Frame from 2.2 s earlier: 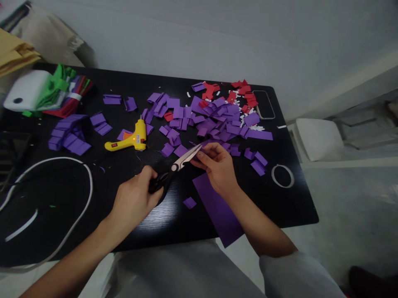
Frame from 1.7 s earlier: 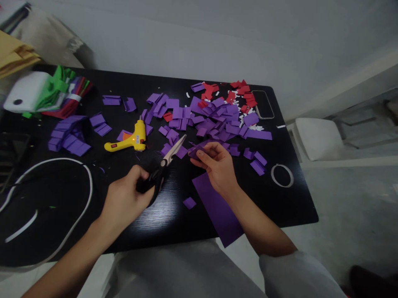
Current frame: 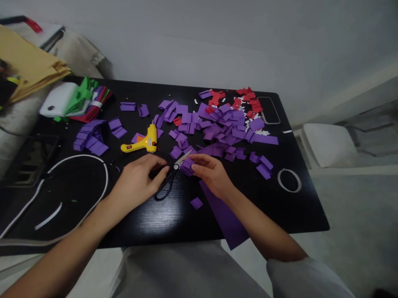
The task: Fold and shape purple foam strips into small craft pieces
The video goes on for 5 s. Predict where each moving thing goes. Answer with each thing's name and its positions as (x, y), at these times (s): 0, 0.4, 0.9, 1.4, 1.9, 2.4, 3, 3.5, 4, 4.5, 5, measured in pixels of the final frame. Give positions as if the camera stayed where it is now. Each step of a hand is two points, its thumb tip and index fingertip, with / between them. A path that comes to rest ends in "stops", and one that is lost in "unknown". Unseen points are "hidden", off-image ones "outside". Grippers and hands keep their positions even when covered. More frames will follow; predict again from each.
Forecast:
yellow hot glue gun: (146, 142) (146, 142) (146, 142) (146, 142) (146, 142) (149, 141) (153, 144) (168, 159) (155, 150) (162, 158) (161, 157)
folded purple foam craft piece: (188, 166) (182, 171) (183, 169) (185, 169) (187, 167) (192, 160) (192, 163) (187, 168) (195, 153) stops
left hand: (169, 169)/(168, 166) (181, 179)/(185, 164) (184, 176)/(180, 173) (182, 171)/(179, 177) (181, 170)/(179, 179) (140, 148)/(141, 136) (142, 153)/(146, 140) (158, 164)/(162, 152) (161, 155)/(160, 157) (165, 164)/(164, 162) (164, 162)/(160, 164)
right hand: (191, 167)/(191, 157) (185, 177)/(188, 171) (186, 170)/(190, 164) (183, 172)/(191, 163) (184, 171)/(189, 163) (192, 161)/(195, 158) (191, 164)/(192, 156) (186, 171)/(186, 153) (196, 157)/(202, 149) (197, 157)/(201, 157) (196, 157)/(198, 155)

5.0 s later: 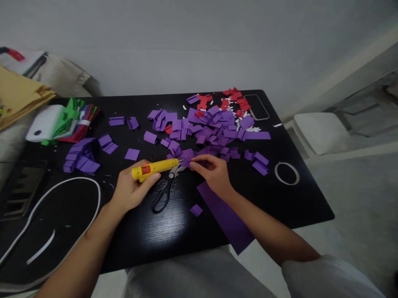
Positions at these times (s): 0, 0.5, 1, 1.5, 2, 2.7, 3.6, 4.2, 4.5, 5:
yellow hot glue gun: (154, 168) (156, 170) (157, 171) (155, 172) (157, 172) (161, 175) (162, 177) (167, 180) (166, 180) (154, 173)
left hand: (158, 173)/(154, 175) (160, 174)/(154, 179) (160, 173)/(151, 180) (160, 172)/(151, 180) (160, 172)/(151, 180) (163, 175)/(156, 179) (164, 174)/(156, 178) (167, 177)/(161, 179) (167, 177)/(157, 181) (158, 171)/(155, 167)
right hand: (189, 163)/(191, 161) (189, 163)/(194, 162) (189, 164)/(193, 163) (189, 164)/(192, 160) (189, 165)/(192, 160) (189, 165)/(191, 160) (191, 162)/(194, 155) (191, 164)/(192, 156) (191, 164)/(192, 156) (201, 155)/(204, 146)

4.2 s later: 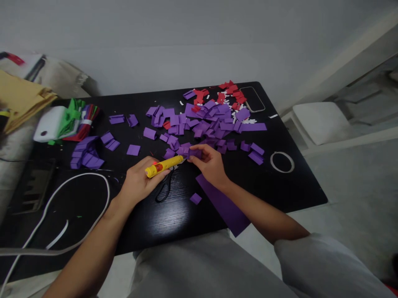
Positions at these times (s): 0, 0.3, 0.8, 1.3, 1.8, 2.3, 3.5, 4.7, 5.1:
yellow hot glue gun: (164, 166) (163, 165) (151, 160) (138, 166) stops
folded purple foam craft piece: (188, 151) (188, 151) (192, 147) (190, 146) (188, 149) (185, 152) (186, 163) stops
small purple foam square: (134, 150) (134, 150) (134, 150) (134, 150) (132, 149) (137, 148) (172, 167) stops
left hand: (167, 170)/(161, 171) (167, 169)/(158, 174) (158, 164)/(156, 160) (137, 171)/(143, 161) (139, 153)/(136, 148) (138, 150)/(135, 139) (181, 174)/(174, 161) stops
right hand: (189, 157)/(190, 149) (190, 157)/(190, 149) (199, 147)/(201, 139) (195, 151)/(198, 142) (192, 153)/(195, 144) (188, 157)/(191, 149) (182, 168)/(183, 160) (180, 169)/(182, 161) (179, 170)/(183, 161)

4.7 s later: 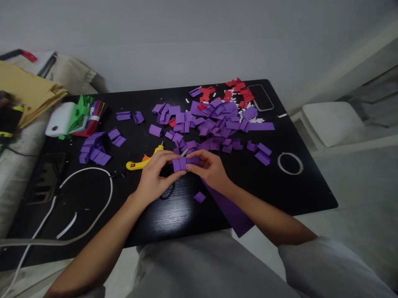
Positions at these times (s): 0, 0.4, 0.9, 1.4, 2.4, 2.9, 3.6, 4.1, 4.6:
folded purple foam craft piece: (191, 162) (191, 162) (189, 162) (188, 164) (184, 168) (182, 164) (184, 171) (183, 171) (182, 174)
left hand: (185, 171)/(181, 158) (185, 171)/(181, 159) (181, 168)/(177, 154) (181, 167)/(179, 166) (180, 170)/(183, 169) (181, 168)/(175, 157) (184, 168)/(178, 177) (182, 166)/(176, 178) (182, 170)/(174, 179)
right hand: (185, 167)/(187, 159) (183, 168)/(187, 159) (185, 167)/(190, 159) (185, 169)/(188, 159) (183, 170)/(186, 169) (184, 168)/(188, 159) (183, 168)/(186, 165) (182, 172)/(186, 166) (182, 172)/(188, 173)

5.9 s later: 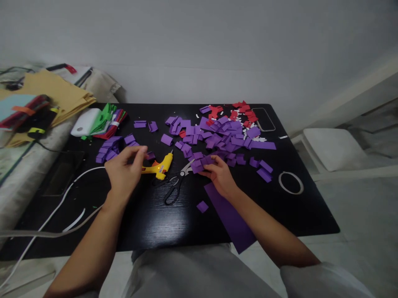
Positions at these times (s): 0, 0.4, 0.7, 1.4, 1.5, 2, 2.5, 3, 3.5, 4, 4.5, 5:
yellow hot glue gun: (161, 168) (163, 167) (164, 166) (171, 164) (171, 163) (173, 167) (176, 168) (180, 171) stops
left hand: (146, 150)/(146, 149) (153, 172)/(161, 160) (154, 172)/(160, 164) (173, 170)/(172, 168) (173, 169)/(172, 168) (174, 173)/(169, 175) (176, 174)/(165, 179) (179, 177)/(175, 177) (179, 176)/(174, 175) (179, 175)/(169, 179) (181, 177)/(174, 178) (180, 179)/(177, 174)
right hand: (203, 165)/(208, 159) (203, 164)/(204, 158) (199, 166)/(205, 160) (198, 167)/(201, 163) (197, 167)/(199, 165) (197, 167)/(198, 164) (197, 168)/(202, 163) (195, 170)/(200, 164) (200, 166)/(202, 161) (202, 162)/(205, 158) (200, 164)/(203, 159) (204, 161)/(207, 155)

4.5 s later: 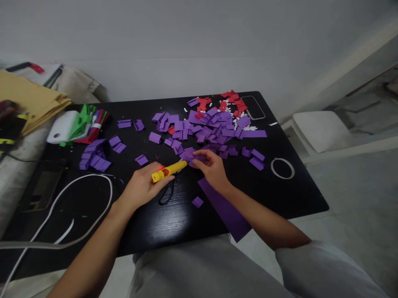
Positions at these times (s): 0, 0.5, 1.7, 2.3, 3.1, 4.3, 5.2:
yellow hot glue gun: (169, 171) (169, 171) (153, 172) stops
folded purple foam craft piece: (190, 156) (192, 155) (210, 145) (208, 146) (199, 151) (189, 158) (187, 166)
small purple foam rectangle: (119, 147) (119, 147) (119, 147) (119, 147) (119, 147) (165, 164) (178, 170)
left hand: (172, 176)/(165, 177) (171, 178)/(169, 173) (152, 149)/(162, 147) (168, 137)/(173, 138) (121, 151)/(119, 148) (168, 164)/(163, 156) (179, 169)/(177, 165)
right hand: (191, 160)/(194, 154) (195, 157)/(198, 150) (214, 147)/(214, 141) (212, 148)/(212, 142) (204, 153)/(205, 146) (192, 163)/(193, 153) (186, 168)/(188, 162)

